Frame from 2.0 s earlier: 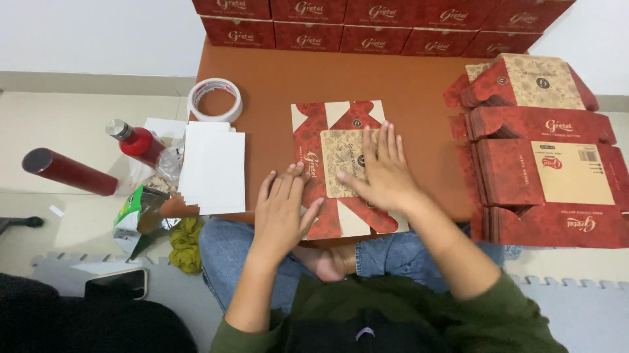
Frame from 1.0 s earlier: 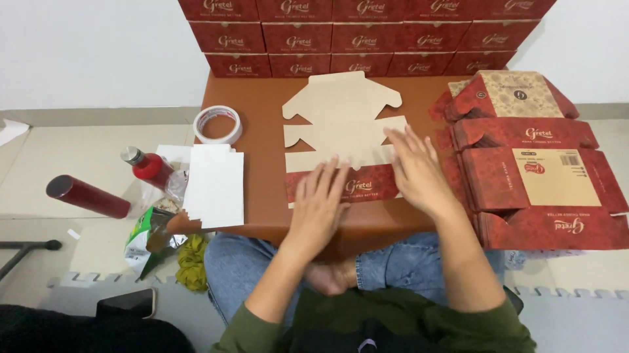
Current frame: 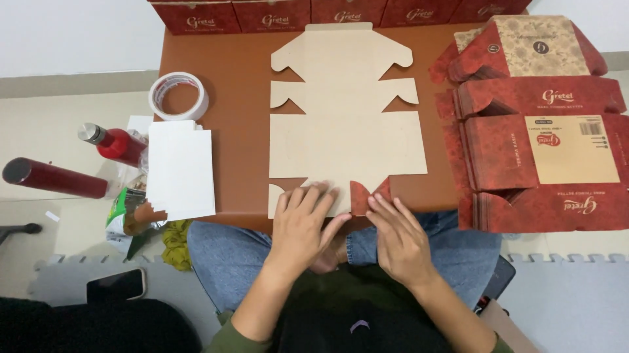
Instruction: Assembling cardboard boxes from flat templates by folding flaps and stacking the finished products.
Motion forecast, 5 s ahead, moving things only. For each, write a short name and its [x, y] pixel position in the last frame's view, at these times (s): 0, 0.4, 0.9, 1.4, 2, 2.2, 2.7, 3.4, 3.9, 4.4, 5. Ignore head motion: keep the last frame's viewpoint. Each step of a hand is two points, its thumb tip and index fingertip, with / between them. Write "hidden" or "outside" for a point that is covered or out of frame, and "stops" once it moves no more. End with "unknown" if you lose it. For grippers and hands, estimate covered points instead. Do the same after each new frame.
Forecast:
left hand: [350, 217]/[338, 191] [355, 202]/[336, 192] [355, 197]/[347, 170] [357, 196]/[355, 142] [360, 198]/[356, 160] [360, 197]/[356, 160] [359, 198]/[356, 160] [358, 199]/[355, 162] [355, 198]/[349, 159] [355, 199]/[349, 160] [356, 200]/[343, 156]
right hand: [378, 222]/[365, 210] [376, 217]/[365, 203] [378, 204]/[389, 195] [381, 202]/[375, 173] [375, 133]/[368, 119] [373, 130]/[376, 111] [374, 131]/[367, 110] [361, 95]/[371, 76] [360, 90]/[351, 62] [341, 70]/[357, 44] [353, 160]/[363, 123]

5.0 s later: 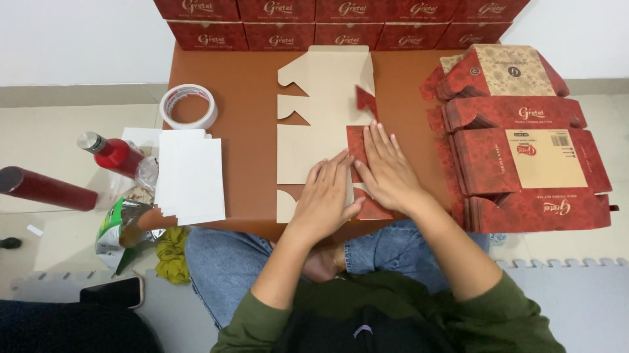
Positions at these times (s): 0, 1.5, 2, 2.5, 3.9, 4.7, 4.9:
left hand: [363, 199]/[351, 158] [338, 215]/[333, 184] [346, 234]/[317, 203] [334, 212]/[305, 172] [333, 150]/[329, 123] [333, 124]/[325, 97] [338, 156]/[326, 124]
right hand: [358, 163]/[367, 129] [354, 241]/[352, 203] [354, 239]/[350, 202] [358, 231]/[352, 203] [348, 209]/[347, 173] stops

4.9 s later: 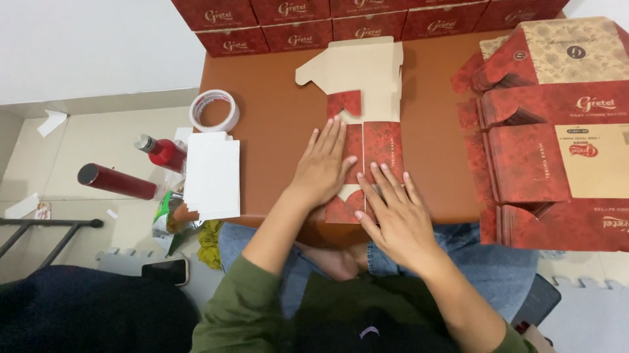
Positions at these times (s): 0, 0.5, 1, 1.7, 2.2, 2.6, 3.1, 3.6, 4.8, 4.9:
red and tan cardboard box template: [364, 129] [363, 129] [362, 129] [364, 128] [365, 130] [372, 132] [361, 159] [361, 156] [351, 152] [355, 149]
left hand: [354, 158]/[343, 124] [345, 227]/[322, 188] [349, 131]/[334, 108] [354, 103]/[338, 81] [347, 76]/[343, 54] [330, 91]/[316, 76] [289, 169]/[266, 158] [383, 185]/[381, 173] [395, 201]/[404, 200] [395, 203]/[402, 204]
right hand: [357, 215]/[359, 176] [357, 215]/[358, 178] [357, 215]/[358, 178] [357, 215]/[358, 176] [360, 214]/[363, 173] [426, 207]/[408, 175] [468, 199]/[473, 163] [472, 211]/[487, 181] [448, 191]/[424, 179] [454, 187]/[431, 176]

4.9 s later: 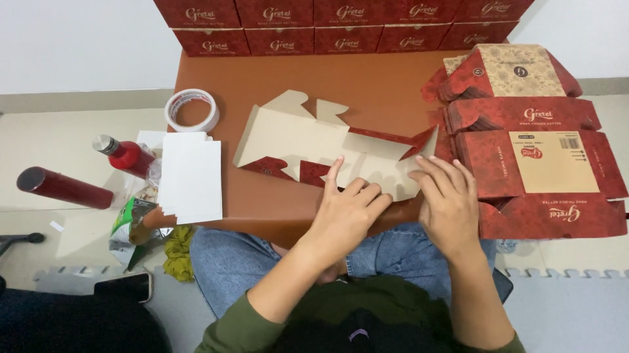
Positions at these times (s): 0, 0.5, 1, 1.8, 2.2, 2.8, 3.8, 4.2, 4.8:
red and tan cardboard box template: [340, 149] [355, 138] [337, 146] [335, 143] [336, 142] [336, 139] [327, 134] stops
left hand: [379, 197]/[385, 199] [315, 183]/[319, 183] [340, 231]/[343, 207] [328, 214]/[323, 211] [321, 209]/[317, 211] [328, 197]/[325, 181] [329, 189]/[321, 197] stops
right hand: [429, 183]/[409, 173] [433, 193]/[426, 188] [368, 239]/[369, 230] [352, 192]/[352, 194] [356, 181]/[355, 189] [374, 170]/[339, 171] [362, 168]/[357, 169] [368, 163]/[361, 171] [343, 182]/[335, 187]

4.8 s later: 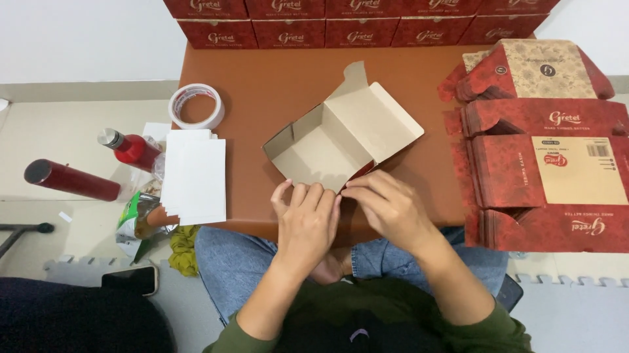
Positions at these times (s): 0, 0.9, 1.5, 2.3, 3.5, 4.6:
red and tan cardboard box template: [341, 139] [361, 149] [366, 149] [370, 150] [360, 158] [360, 158]
left hand: [340, 195]/[333, 202] [328, 187]/[345, 173] [310, 172]/[312, 177] [360, 192]/[367, 187] [173, 222]/[188, 191] [202, 207]/[190, 174]
right hand: [354, 188]/[346, 193] [361, 219]/[360, 207] [378, 201]/[377, 198] [368, 206]/[371, 194] [248, 230]/[237, 226] [215, 197]/[210, 191]

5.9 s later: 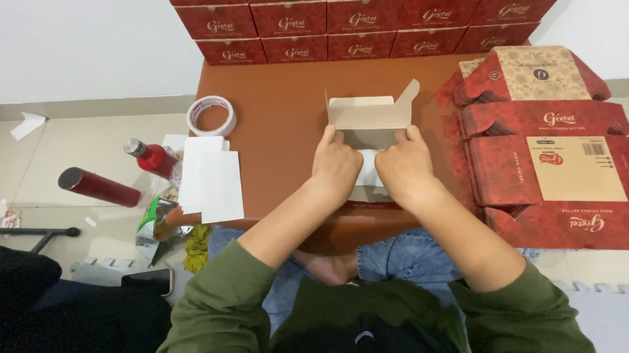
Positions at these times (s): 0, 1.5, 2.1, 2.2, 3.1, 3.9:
red and tan cardboard box template: [370, 147] [369, 173] [369, 174] [368, 171] stops
white paper sheet: [369, 169] [362, 182] hidden hidden hidden hidden
left hand: [340, 161]/[344, 166] [313, 171]/[317, 142] [322, 191]/[326, 149] [318, 187]/[323, 148] [311, 180]/[325, 150] [325, 199]/[325, 191]
right hand: [392, 159]/[393, 168] [422, 179]/[418, 138] [416, 187]/[409, 157] [415, 187]/[408, 155] [413, 188]/[406, 163] [407, 200]/[404, 196]

